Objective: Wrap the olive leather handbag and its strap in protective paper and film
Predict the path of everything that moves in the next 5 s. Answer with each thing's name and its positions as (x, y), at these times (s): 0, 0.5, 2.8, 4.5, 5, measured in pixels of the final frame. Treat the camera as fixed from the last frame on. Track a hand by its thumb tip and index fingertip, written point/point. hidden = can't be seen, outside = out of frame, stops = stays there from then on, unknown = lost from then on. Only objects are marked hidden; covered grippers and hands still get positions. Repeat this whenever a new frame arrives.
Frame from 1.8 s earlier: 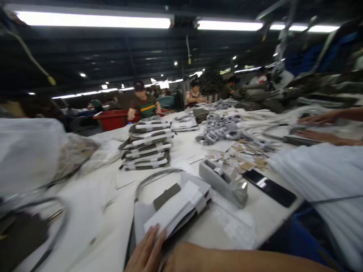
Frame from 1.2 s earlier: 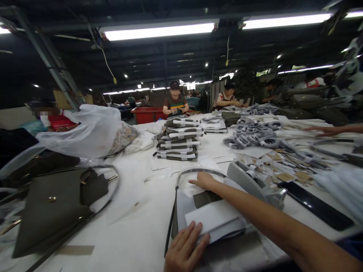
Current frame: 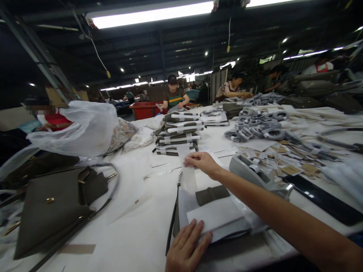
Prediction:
translucent white paper strip: (189, 175) (185, 240) (206, 252) hidden hidden
left hand: (200, 247)/(211, 236) (199, 244)/(204, 233) (189, 237)/(206, 224) unknown
right hand: (185, 159)/(184, 161) (194, 234)/(184, 237) (206, 208)/(203, 208) unknown

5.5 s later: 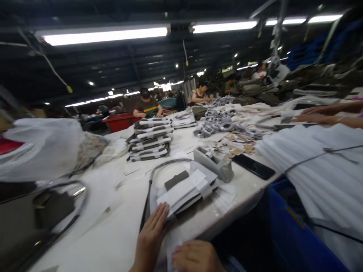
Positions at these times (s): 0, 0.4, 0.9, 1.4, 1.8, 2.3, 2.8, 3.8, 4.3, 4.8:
olive leather handbag with white padding: (181, 193) (180, 191) (177, 191) (179, 188) (176, 191) (176, 190) (177, 190) (174, 189) stops
translucent white paper strip: hidden (163, 212) (163, 205) (161, 198) (160, 198) (161, 198) (161, 198) (160, 201) (160, 203) (165, 204)
left hand: (163, 221)/(169, 208) (162, 223)/(168, 212) (158, 222)/(165, 210) (166, 220)/(166, 204) (163, 215)/(163, 202) unknown

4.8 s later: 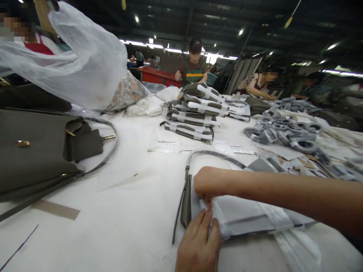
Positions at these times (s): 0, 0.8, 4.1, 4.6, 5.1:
olive leather handbag with white padding: (241, 208) (235, 206) (292, 257) outside outside
translucent white paper strip: (218, 216) (213, 206) hidden hidden hidden
coiled strap wrapped in film: hidden hidden (357, 222) (305, 216) (301, 230)
left hand: (217, 235)/(218, 222) (221, 240)/(219, 222) (263, 142)/(241, 169) unknown
right hand: (209, 202)/(207, 196) (205, 199)/(200, 183) outside/(359, 218) unknown

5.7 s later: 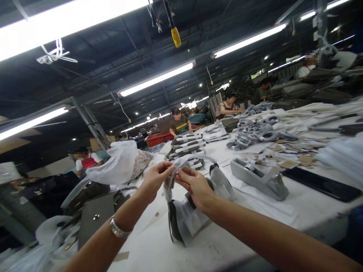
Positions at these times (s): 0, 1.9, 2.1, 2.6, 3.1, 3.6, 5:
olive leather handbag with white padding: (197, 208) (213, 189) (212, 189) (211, 191) (204, 196) (203, 207) (197, 210)
coiled strap wrapped in film: (177, 174) (191, 176) (192, 175) (191, 175) (190, 173) (192, 177) (188, 183)
small cardboard strip: hidden hidden hidden hidden (230, 160) (195, 179) (201, 187)
left hand: (178, 166)/(177, 166) (185, 168)/(186, 180) (186, 167)/(187, 179) (185, 166)/(187, 180) (184, 164)/(188, 174) (190, 169)/(191, 171) (185, 172)/(184, 168)
right hand: (177, 171)/(179, 170) (264, 167)/(266, 166) (265, 162)/(267, 162) (267, 173)/(267, 169) (239, 163)/(238, 169) (193, 181)/(194, 189) (199, 179)/(194, 179)

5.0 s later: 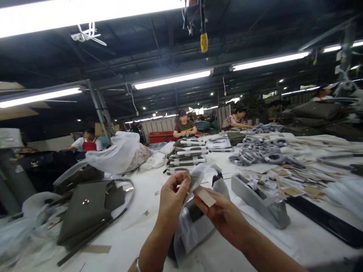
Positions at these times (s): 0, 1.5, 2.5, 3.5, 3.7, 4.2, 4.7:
olive leather handbag with white padding: (196, 219) (201, 218) (200, 213) stops
coiled strap wrapped in film: (190, 189) (198, 182) (186, 189) (188, 191) (191, 192) (190, 194) (189, 195)
small cardboard strip: (205, 196) (192, 185) (183, 187) (189, 186) (195, 186) (191, 190) (191, 191)
left hand: (190, 177)/(188, 173) (192, 194)/(193, 179) (190, 184)/(185, 178) (193, 185)/(190, 182) (195, 187)/(192, 184) unknown
right hand: (204, 188)/(198, 186) (196, 186)/(193, 191) unknown

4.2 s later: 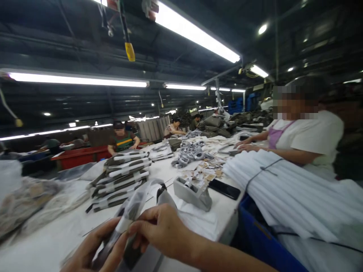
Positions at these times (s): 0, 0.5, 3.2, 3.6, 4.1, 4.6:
olive leather handbag with white padding: (141, 250) (143, 248) (146, 231) stops
coiled strap wrapped in film: (122, 231) (122, 233) (131, 214) stops
small cardboard strip: (124, 224) (126, 224) (124, 202) stops
white hang tag with string: hidden hidden (195, 161) (177, 166) (179, 170) (180, 162)
right hand: (128, 229)/(126, 241) (129, 232)/(127, 232) (193, 148)/(193, 151) (176, 142)/(174, 145) (182, 174)/(179, 168) (195, 168)/(190, 163)

